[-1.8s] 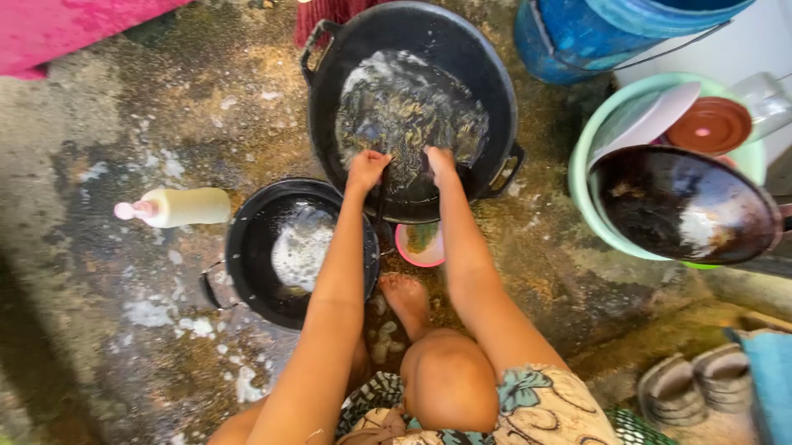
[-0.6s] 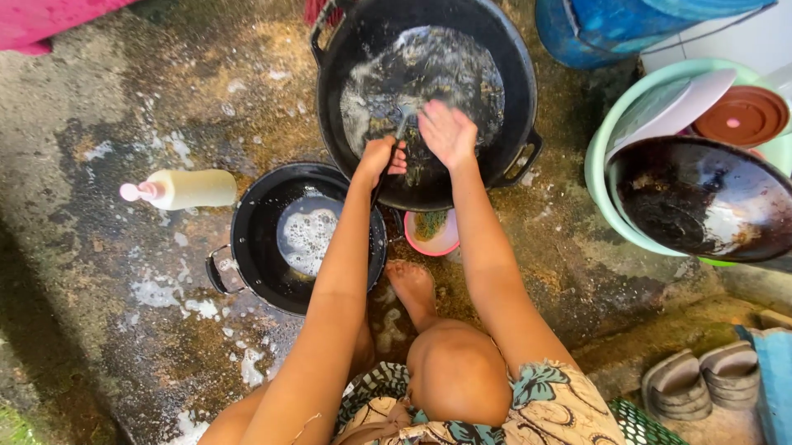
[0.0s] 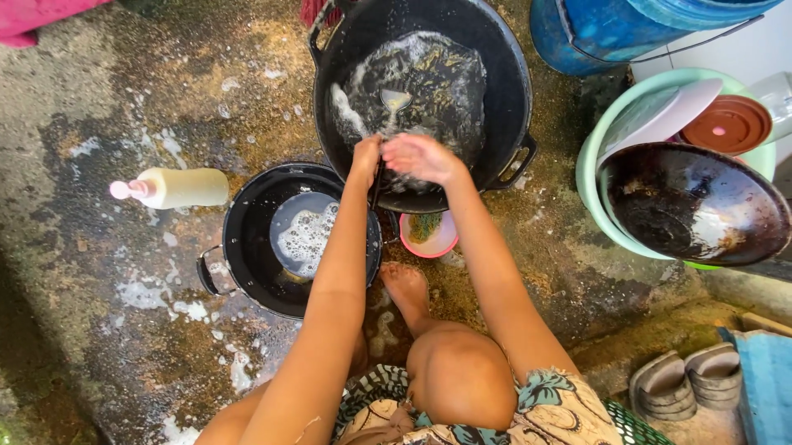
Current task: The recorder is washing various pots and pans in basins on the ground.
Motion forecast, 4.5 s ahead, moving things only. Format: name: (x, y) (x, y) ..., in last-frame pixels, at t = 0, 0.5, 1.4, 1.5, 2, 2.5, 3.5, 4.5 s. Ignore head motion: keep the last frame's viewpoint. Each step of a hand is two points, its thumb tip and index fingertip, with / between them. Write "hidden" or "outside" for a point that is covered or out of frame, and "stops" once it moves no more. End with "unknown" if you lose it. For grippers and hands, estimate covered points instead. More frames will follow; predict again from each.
left hand: (378, 134)/(386, 144) (389, 130)/(393, 136) (390, 127)/(393, 133) (393, 127)/(396, 133) (382, 121)/(392, 129) (397, 126)/(393, 131) (392, 131)/(394, 136) (409, 132)/(401, 134)
right hand: (400, 136)/(386, 147) (436, 105)/(414, 102) (457, 133)/(447, 133) (461, 132)/(450, 130) (456, 130)/(446, 132) (461, 126)/(445, 125) (436, 103)/(427, 99) (432, 87)/(410, 82)

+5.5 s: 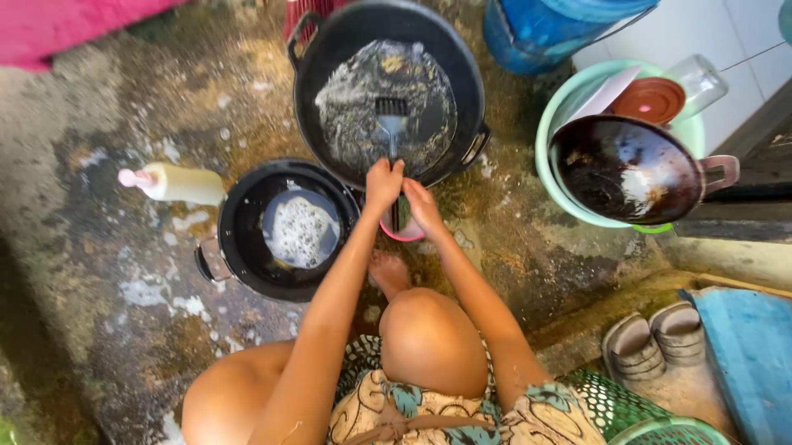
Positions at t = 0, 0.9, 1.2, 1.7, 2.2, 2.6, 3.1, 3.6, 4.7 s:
slotted metal spatula with black handle: (394, 156) (488, 175) (441, 174) (348, 167) (335, 166) (376, 160) (449, 175) (775, 182) hidden
left hand: (399, 158)/(391, 169) (424, 217)/(429, 200) (375, 201)/(364, 179) (367, 194)/(364, 184) (340, 163)/(354, 176) (356, 165)/(354, 175) (367, 172)/(358, 177) (367, 194)/(354, 169) (328, 242)/(323, 206)
right hand: (406, 184)/(400, 178) (482, 207)/(488, 209) (443, 207)/(446, 208) (375, 130)/(372, 141) (342, 164)/(339, 174) (373, 170)/(373, 172) (465, 206)/(469, 199) (764, 221)/(755, 220) (702, 188)/(703, 185)

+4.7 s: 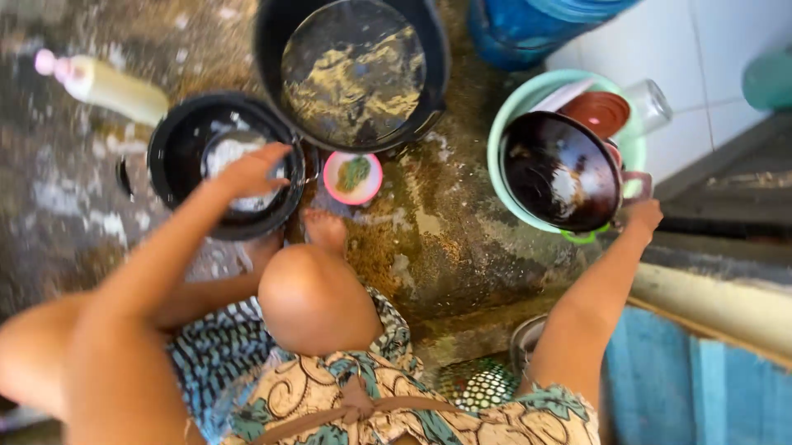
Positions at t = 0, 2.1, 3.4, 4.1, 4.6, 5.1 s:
black wok with two wire handles: (225, 166) (97, 87) (87, 73) (91, 72) (98, 101) (17, 38)
left hand: (281, 180)/(282, 143) (109, 130)/(110, 145) (95, 137)/(87, 150) (103, 138)/(95, 154) (102, 148)/(96, 164) (63, 136)/(55, 148)
right hand: (628, 201)/(630, 199) (320, 63)/(317, 65) (271, 74)/(267, 87) (161, 160)/(153, 168) (282, 76)/(274, 79) (353, 67)/(346, 65)

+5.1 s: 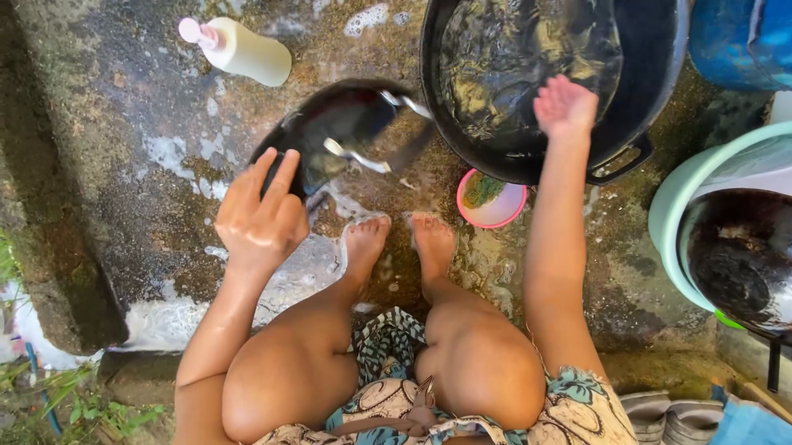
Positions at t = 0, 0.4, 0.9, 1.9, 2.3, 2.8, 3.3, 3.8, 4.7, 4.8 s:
black wok with two wire handles: (337, 138) (333, 165) (325, 177) (400, 145) (601, 69) (563, 65) (486, 103) (469, 101) (492, 105) (485, 101)
large black plastic basin with handles: (553, 56) (553, 56) (553, 56) (553, 56) (553, 56) (557, 45) (488, 91) (481, 88) stops
left hand: (292, 190)/(284, 207) (355, 226)/(357, 216) (373, 235)/(370, 226) (302, 215)/(300, 220) (409, 105)/(400, 108) (448, 79)/(450, 74) (418, 165)/(417, 177) (409, 141)/(398, 141) (424, 123)/(431, 88) (420, 77)/(430, 32)
right hand: (561, 81)/(550, 72) (450, 108)/(438, 143) (390, 237)/(378, 181) (489, 201)/(498, 162) (592, 174)/(632, 152) (592, 135)/(644, 119) (540, 145)/(580, 126) (436, 164)/(437, 136) (483, 178)/(473, 150) (482, 176)/(474, 150)

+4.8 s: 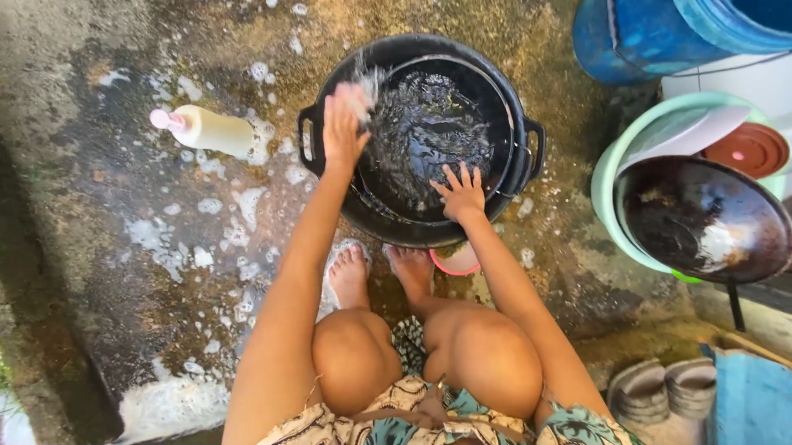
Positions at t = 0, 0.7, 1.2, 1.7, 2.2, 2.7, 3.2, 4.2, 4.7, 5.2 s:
black wok with two wire handles: (428, 138) (425, 123) (435, 134) (439, 136) (434, 127) (418, 141) (404, 127) (410, 132) (405, 134) (404, 131)
left hand: (368, 131)/(367, 94) (368, 163)/(353, 129) (371, 155)/(357, 129) (376, 164)/(375, 138) (396, 196)/(394, 175) (399, 209)/(382, 205) (393, 186)/(379, 181) (398, 181)/(396, 149) (388, 185)/(377, 154) (382, 186)/(376, 153)
right hand: (442, 202)/(430, 181) (385, 97)/(364, 94) (429, 128)/(428, 125) (443, 143)/(455, 114) (451, 150)/(459, 119) (382, 205)/(383, 182) (384, 196)/(374, 177) (406, 164)/(407, 135) (407, 168)/(409, 145) (406, 174)/(403, 146)

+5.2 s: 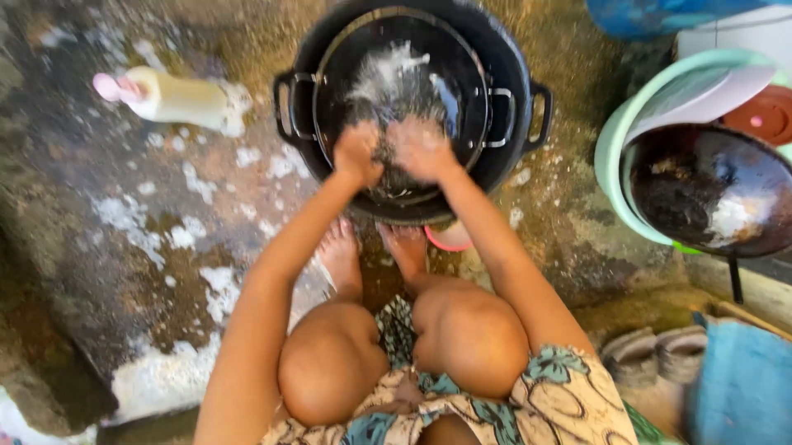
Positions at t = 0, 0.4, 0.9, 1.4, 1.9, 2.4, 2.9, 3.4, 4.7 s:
black wok with two wire handles: (401, 105) (405, 121) (404, 143) (372, 187) (374, 177) (378, 179) (385, 177) (387, 180) (391, 179)
left hand: (376, 166)/(369, 128) (376, 170)/(371, 138) (306, 125)/(298, 80) (304, 201)/(298, 198) (322, 234)/(312, 240) (316, 231)/(308, 237) (319, 231)/(308, 233) (324, 236)/(310, 236) (329, 238)/(315, 235)
right hand: (402, 157)/(400, 124) (397, 182)/(387, 150) (400, 203)/(390, 172) (390, 214)/(384, 176) (329, 207)/(319, 173) (336, 229)/(326, 195) (350, 197)/(353, 162) (380, 202)/(381, 165) (365, 199)/(369, 165)

